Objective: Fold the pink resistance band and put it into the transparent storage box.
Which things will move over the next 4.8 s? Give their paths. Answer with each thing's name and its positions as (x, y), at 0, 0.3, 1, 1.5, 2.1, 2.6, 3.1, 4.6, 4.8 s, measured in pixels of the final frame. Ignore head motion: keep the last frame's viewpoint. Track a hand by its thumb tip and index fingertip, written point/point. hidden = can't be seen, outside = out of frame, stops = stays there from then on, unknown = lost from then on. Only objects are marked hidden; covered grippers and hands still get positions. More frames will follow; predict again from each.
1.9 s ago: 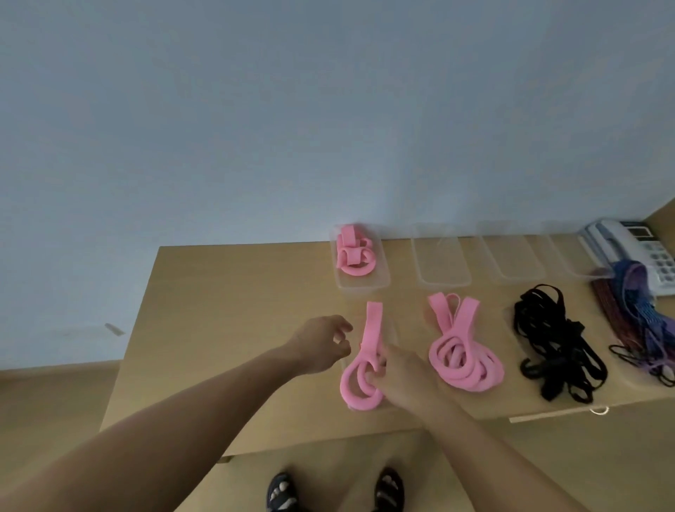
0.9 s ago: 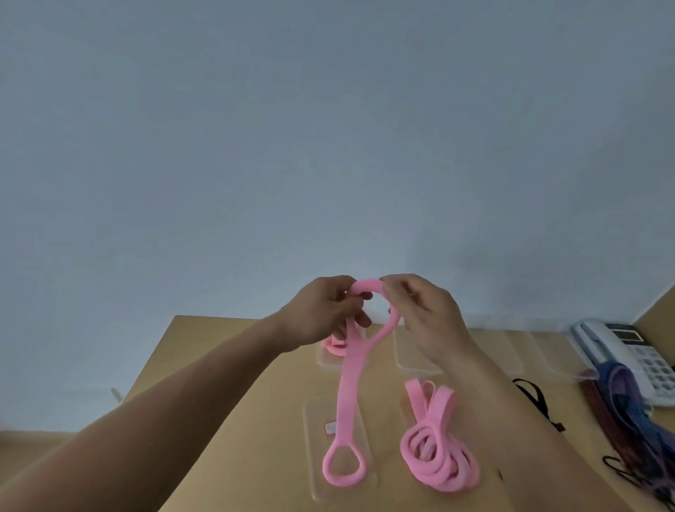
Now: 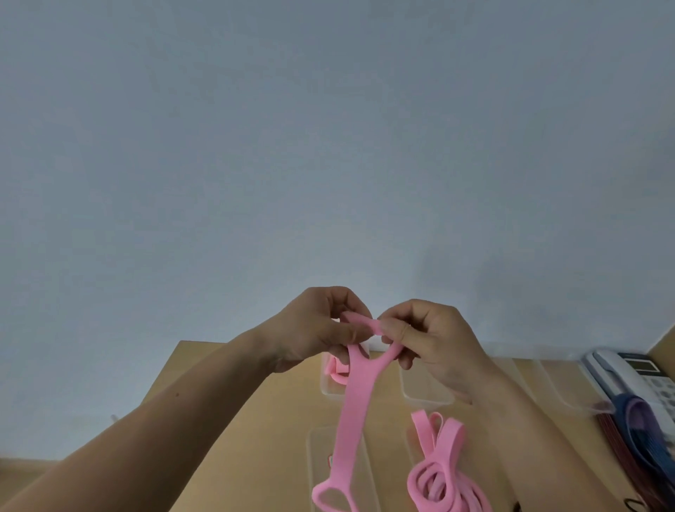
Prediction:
pink resistance band: (354, 406) (379, 404) (352, 403) (384, 367) (373, 390) (368, 388) (379, 372) (369, 371) (375, 362)
left hand: (365, 334)/(362, 327) (381, 336)/(374, 340) (373, 331)/(373, 319) (375, 338)/(372, 332) (377, 340)/(368, 328) (377, 343)/(374, 326) (380, 338)/(377, 331) (371, 347)/(374, 332) (380, 343)/(367, 310)
right hand: (383, 321)/(381, 329) (390, 325)/(392, 325) (390, 327)/(389, 319) (389, 333)/(392, 326) (388, 337)/(390, 316) (388, 331)/(381, 321) (389, 344)/(386, 326) (385, 324)/(379, 340) (386, 324)/(384, 329)

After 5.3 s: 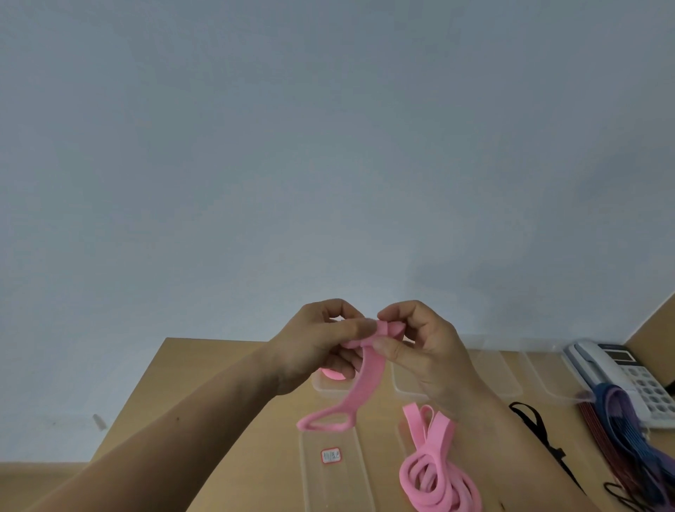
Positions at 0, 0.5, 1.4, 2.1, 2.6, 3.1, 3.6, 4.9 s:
pink resistance band: (370, 362) (371, 357) (374, 361) (370, 362) (379, 358) (375, 361) (367, 353) (384, 336)
left hand: (377, 328)/(364, 333) (376, 348)/(366, 326) (370, 342)/(367, 327) (368, 349)/(364, 346) (377, 363)/(375, 341) (367, 384)/(372, 355) (362, 355)/(364, 341) (371, 348)/(364, 333)
right hand: (374, 343)/(379, 321) (378, 319)/(373, 332) (382, 321)/(380, 334) (367, 346)/(377, 324) (385, 326)/(379, 351) (364, 362)/(372, 343) (367, 365)/(375, 336) (392, 328)/(384, 322)

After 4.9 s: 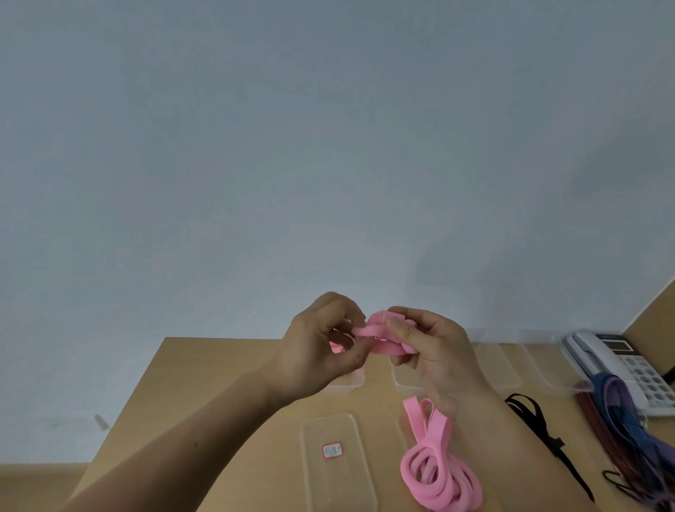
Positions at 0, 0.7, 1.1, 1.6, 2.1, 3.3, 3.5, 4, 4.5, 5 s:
pink resistance band: (382, 331) (381, 344) (364, 340) (344, 331) (344, 330) (313, 349) (326, 355) (335, 357) (329, 380) (334, 383)
left hand: (369, 344)/(362, 328) (372, 332)/(382, 345) (354, 316)/(362, 334) (329, 307)/(345, 328) (332, 310)/(347, 331) (293, 335)/(292, 342) (304, 337)/(306, 347) (320, 352)/(314, 346) (319, 378)/(319, 365) (330, 365)/(327, 335)
right hand: (390, 323)/(382, 317) (361, 357)/(378, 320) (379, 347)/(382, 324) (355, 341)/(365, 319) (357, 331)/(369, 320) (295, 355)/(299, 333) (314, 377)/(320, 338) (342, 360)/(341, 348) (330, 369)/(332, 365) (336, 367)/(337, 368)

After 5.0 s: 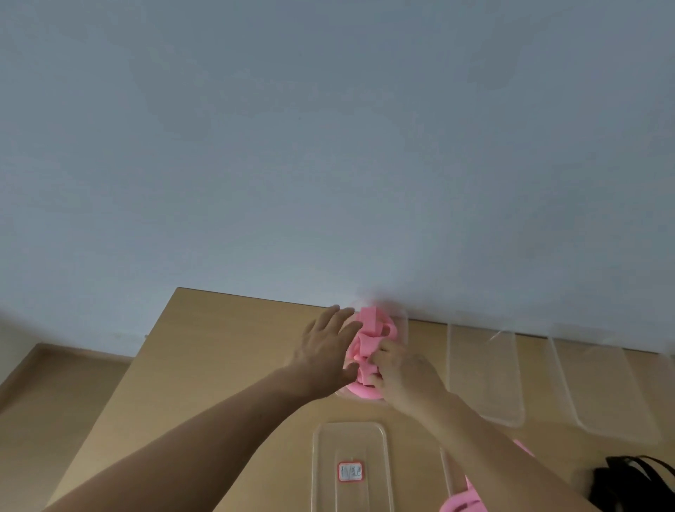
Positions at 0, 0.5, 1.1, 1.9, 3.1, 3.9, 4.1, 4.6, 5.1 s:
transparent lid with label: (351, 480) (351, 480) (351, 480) (352, 491) (368, 347) (376, 355) (377, 356) (385, 357) (383, 357)
left hand: (359, 360)/(361, 316) (364, 361)/(371, 314) (331, 402)/(336, 353) (276, 454)/(282, 416) (337, 326)/(337, 338) (341, 343)/(345, 344) (344, 344)/(346, 337) (386, 347)/(370, 308) (386, 354)/(381, 316)
right hand: (367, 363)/(370, 360) (382, 360)/(378, 336) (367, 425)/(386, 400) (323, 505)/(393, 487) (378, 327)/(386, 329) (391, 331)/(408, 334) (391, 331)/(408, 333) (392, 328)/(409, 334) (394, 305)/(398, 315)

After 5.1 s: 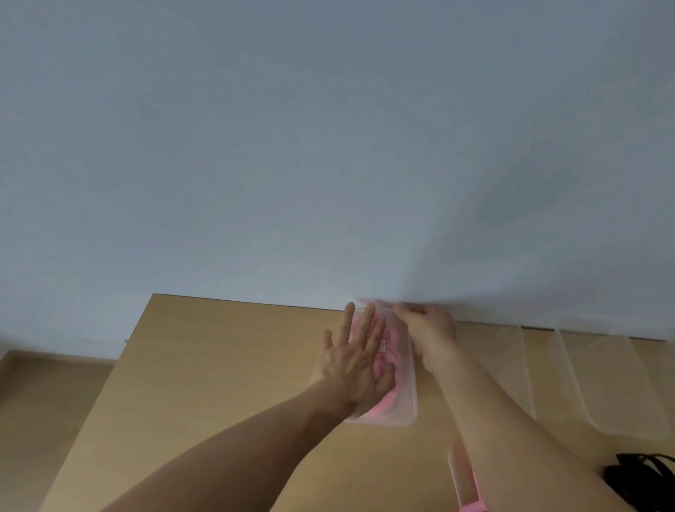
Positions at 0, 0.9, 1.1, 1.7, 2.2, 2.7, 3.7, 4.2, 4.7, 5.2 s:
transparent lid with label: (384, 362) (389, 378) (394, 383) (427, 394) (422, 419) outside stops
left hand: (387, 360)/(379, 317) (389, 358)/(376, 311) (390, 357)/(376, 310) (391, 360)/(382, 319) (390, 362)/(382, 322) (470, 453)/(470, 431) (648, 490)/(627, 473) outside outside outside
right hand: (392, 305)/(397, 316) (413, 368)/(408, 375) (414, 395)/(410, 400) (404, 415)/(408, 408) (405, 411)/(413, 404) (522, 503)/(538, 502) (674, 451)/(648, 482) outside outside outside

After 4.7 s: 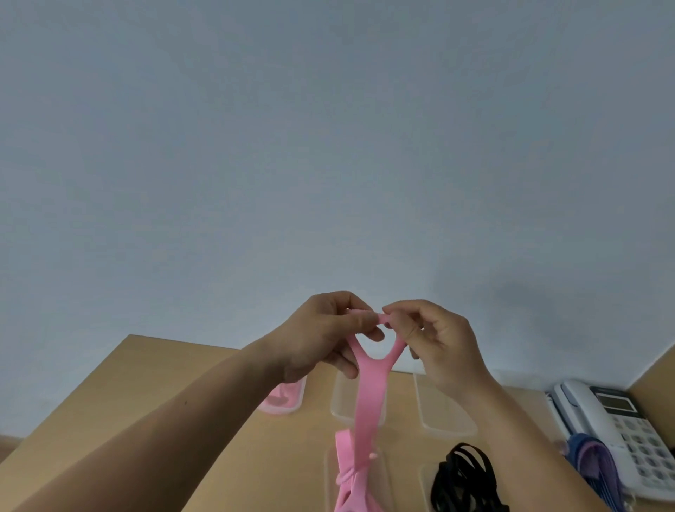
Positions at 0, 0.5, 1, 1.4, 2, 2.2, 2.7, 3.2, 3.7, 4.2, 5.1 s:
pink resistance band: (368, 406) (369, 402) (367, 380) (366, 371) (375, 390) (373, 386) (383, 351) (386, 380) (375, 379) (379, 377) (381, 369)
left hand: (382, 319)/(373, 329) (374, 336)/(372, 333) (374, 325)/(375, 330) (374, 316)/(369, 306) (381, 323)/(376, 328) (388, 332)/(382, 325) (379, 340)/(379, 313) (391, 324)/(386, 322) (384, 341)/(381, 321) (385, 333)/(381, 333) (377, 355)/(374, 335)
right hand: (389, 313)/(384, 314) (383, 326)/(380, 324) (382, 329)/(382, 328) (384, 319)/(385, 317) (392, 335)/(390, 326) (391, 336)/(394, 324) (395, 330)/(392, 315) (389, 339)/(392, 321) (390, 333)/(393, 325) (385, 343)/(392, 330) (385, 349)/(390, 324)

